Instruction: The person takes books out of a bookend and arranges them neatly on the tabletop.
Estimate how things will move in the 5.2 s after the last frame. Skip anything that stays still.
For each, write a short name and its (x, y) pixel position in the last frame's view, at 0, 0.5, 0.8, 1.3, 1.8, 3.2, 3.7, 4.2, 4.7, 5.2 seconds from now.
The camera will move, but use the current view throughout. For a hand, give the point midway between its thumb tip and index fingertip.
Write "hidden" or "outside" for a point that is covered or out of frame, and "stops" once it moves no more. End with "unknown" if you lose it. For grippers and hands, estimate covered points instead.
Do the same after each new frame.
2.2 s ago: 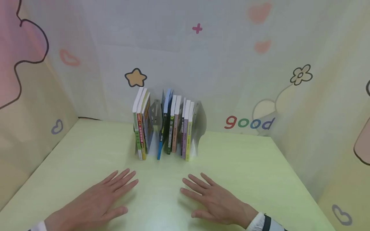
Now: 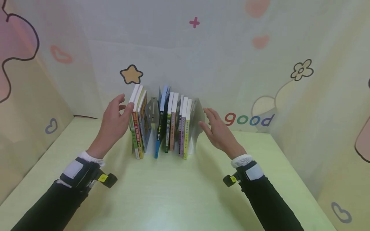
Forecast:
green and white book with lion cover: (133, 122) (133, 122) (134, 122) (133, 121) (132, 121) (126, 127) (124, 133) (119, 141) (114, 146) (106, 164)
left hand: (134, 99) (140, 100) (139, 99) (136, 100) (137, 103) (126, 132) (119, 144) (107, 146) (96, 151) (82, 163)

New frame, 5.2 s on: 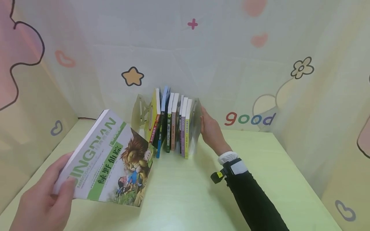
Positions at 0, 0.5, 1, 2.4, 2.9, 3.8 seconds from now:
green and white book with lion cover: (109, 162) (121, 177) (139, 181) (162, 180) (165, 181) (169, 187)
left hand: (85, 161) (100, 164) (119, 158) (146, 147) (147, 146) (149, 150)
right hand: (201, 112) (202, 112) (203, 113) (205, 133) (198, 152) (183, 171)

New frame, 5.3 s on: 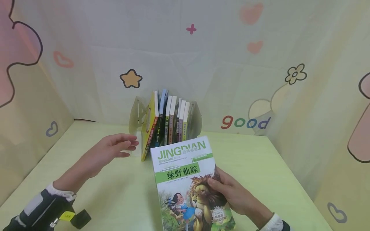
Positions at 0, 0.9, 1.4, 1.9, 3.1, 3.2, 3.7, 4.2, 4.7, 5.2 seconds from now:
green and white book with lion cover: (191, 188) (215, 191) (215, 194) (215, 198) (214, 207) stops
left hand: (141, 139) (135, 112) (138, 111) stops
right hand: (205, 167) (226, 172) (227, 174) (227, 178) (227, 196) (227, 197) (228, 198) (230, 202) (230, 205) (232, 208)

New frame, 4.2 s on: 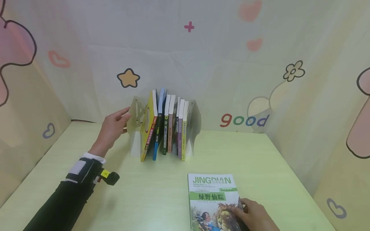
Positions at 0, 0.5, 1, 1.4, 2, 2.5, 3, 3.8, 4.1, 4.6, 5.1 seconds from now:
right hand: (231, 201) (231, 204) (233, 206) (233, 206) (238, 193) (239, 175) (233, 156) (209, 129) (199, 124) (186, 121) (184, 120)

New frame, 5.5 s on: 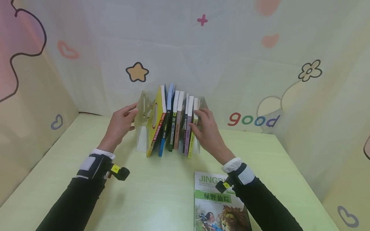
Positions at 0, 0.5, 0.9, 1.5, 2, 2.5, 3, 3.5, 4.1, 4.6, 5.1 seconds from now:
yellow book with ferris wheel cover: (193, 128) (197, 128) (199, 128) (203, 133) (208, 135) (212, 139) (212, 141) (210, 150) (200, 161) (192, 168) (188, 169)
left hand: (144, 106) (144, 107) (144, 106) (145, 106) (144, 106) (144, 106) (145, 106) (145, 106) (142, 111) (161, 132) (187, 163)
right hand: (194, 118) (203, 118) (205, 117) (214, 120) (221, 121) (227, 125) (229, 127) (227, 134) (216, 142) (208, 147) (202, 149)

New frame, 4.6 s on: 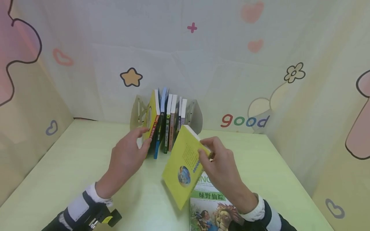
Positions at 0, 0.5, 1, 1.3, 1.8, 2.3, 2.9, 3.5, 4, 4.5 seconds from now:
yellow book with ferris wheel cover: (186, 166) (182, 168) (177, 166) (172, 164) (168, 168) (168, 185) (156, 191) (151, 193) (155, 191) (162, 194)
left hand: (155, 133) (181, 162) (186, 172) (180, 170) (169, 166) (167, 164) (155, 170) (147, 170) (151, 168) (158, 168)
right hand: (200, 146) (195, 148) (186, 148) (179, 148) (174, 149) (179, 145) (201, 121) (201, 116) stops

